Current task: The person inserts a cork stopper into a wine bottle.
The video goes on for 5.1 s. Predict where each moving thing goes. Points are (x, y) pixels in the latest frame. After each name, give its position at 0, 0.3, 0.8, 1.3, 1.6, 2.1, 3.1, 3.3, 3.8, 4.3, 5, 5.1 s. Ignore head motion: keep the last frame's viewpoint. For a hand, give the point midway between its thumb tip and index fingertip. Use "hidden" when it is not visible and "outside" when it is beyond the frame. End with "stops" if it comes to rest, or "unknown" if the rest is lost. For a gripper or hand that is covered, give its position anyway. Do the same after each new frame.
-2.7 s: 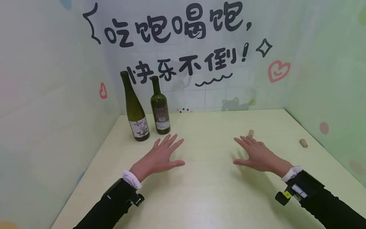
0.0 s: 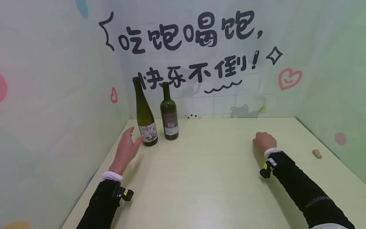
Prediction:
tall tapered green wine bottle with white label: (145, 117) (145, 117) (145, 117) (145, 117) (145, 117) (146, 118) (146, 120) (146, 122) (147, 127) (153, 136) (174, 147) (179, 148)
tan cork stopper: hidden hidden hidden (244, 138) (240, 138) (241, 134) (253, 129) (256, 128) (262, 127) (268, 126) (277, 121) (277, 120)
left hand: (138, 130) (136, 125) (133, 120) (136, 107) (138, 101) (140, 98) (142, 99) (142, 100) (143, 106) (150, 112) (175, 122) (180, 124)
right hand: (251, 140) (254, 139) (248, 138) (239, 139) (236, 137) (235, 133) (246, 129) (248, 128) (254, 126) (259, 125) (265, 122) (265, 121)

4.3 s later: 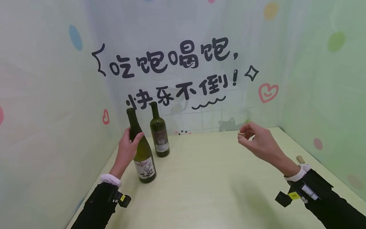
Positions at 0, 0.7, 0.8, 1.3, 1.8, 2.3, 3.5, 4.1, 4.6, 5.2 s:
tall tapered green wine bottle with white label: (142, 151) (162, 160) (167, 161) (185, 164) (204, 163) (210, 163) stops
tan cork stopper: (241, 135) (246, 130) (245, 128) (239, 128) (230, 122) (221, 112) (210, 112) stops
left hand: (139, 129) (161, 137) (166, 138) (186, 142) (204, 141) (211, 141) stops
right hand: (236, 134) (239, 132) (239, 131) (233, 129) (224, 122) (216, 111) (205, 112) (205, 115) stops

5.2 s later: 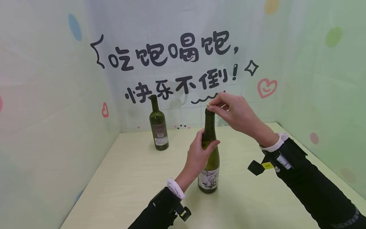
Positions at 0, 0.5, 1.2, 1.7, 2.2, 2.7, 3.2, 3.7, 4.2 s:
tall tapered green wine bottle with white label: (209, 156) (210, 156) (210, 156) (210, 155) (214, 151) (214, 151) (215, 154) (215, 154) (222, 150)
tan cork stopper: (210, 106) (210, 106) (210, 106) (211, 105) (213, 103) (213, 103) (214, 105) (214, 105) (223, 103)
left hand: (211, 135) (211, 135) (212, 135) (212, 134) (205, 128) (185, 131) (162, 141) (143, 148) (133, 153)
right hand: (206, 109) (207, 110) (208, 109) (208, 108) (213, 111) (207, 133) (206, 144) (207, 148) (214, 145)

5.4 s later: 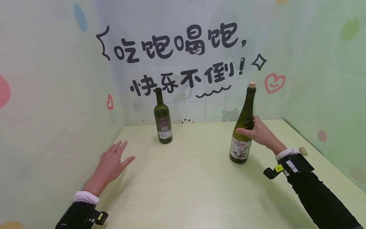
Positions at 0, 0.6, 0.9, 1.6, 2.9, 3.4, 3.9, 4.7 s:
tall tapered green wine bottle with white label: (244, 129) (249, 121) (252, 118) (254, 115) stops
tan cork stopper: (252, 85) (259, 79) (262, 78) (265, 76) stops
left hand: (130, 148) (131, 150) (131, 150) (133, 151) (133, 152) (135, 152) (138, 152) (140, 152)
right hand: (239, 125) (245, 116) (247, 114) (250, 111) (254, 109) (270, 113) (285, 124) (290, 143)

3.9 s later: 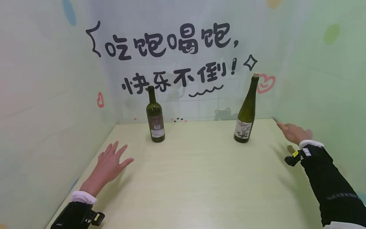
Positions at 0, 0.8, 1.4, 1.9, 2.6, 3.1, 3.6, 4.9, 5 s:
tan cork stopper: (291, 149) hidden hidden hidden (288, 148) (284, 149) (277, 149) (259, 152) (257, 153)
right hand: (274, 124) (279, 142) (280, 144) (280, 145) (280, 146) (277, 147) (269, 147) (248, 153) (245, 154)

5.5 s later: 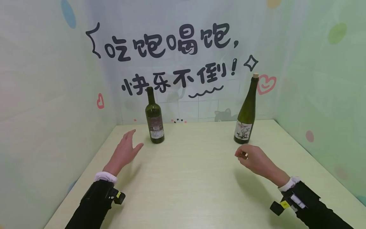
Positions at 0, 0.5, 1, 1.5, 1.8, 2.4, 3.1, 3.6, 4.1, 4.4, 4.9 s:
short green wine bottle with dark label: (154, 118) (154, 118) (154, 118) (154, 118) (154, 118) (155, 119) (157, 121) (159, 124) (161, 129) (163, 132) (165, 136)
tan cork stopper: (244, 155) (235, 151) (226, 145) (225, 138) (228, 135) (232, 135) (234, 135) (233, 134) (230, 132) (228, 132) (225, 131)
left hand: (138, 136) (139, 124) (144, 111) (147, 102) (149, 101) (154, 103) (157, 106) (159, 110) (161, 114) (163, 116) (166, 121)
right hand: (232, 157) (224, 153) (217, 146) (215, 139) (216, 138) (221, 138) (222, 137) (223, 136) (222, 135) (221, 134) (219, 134)

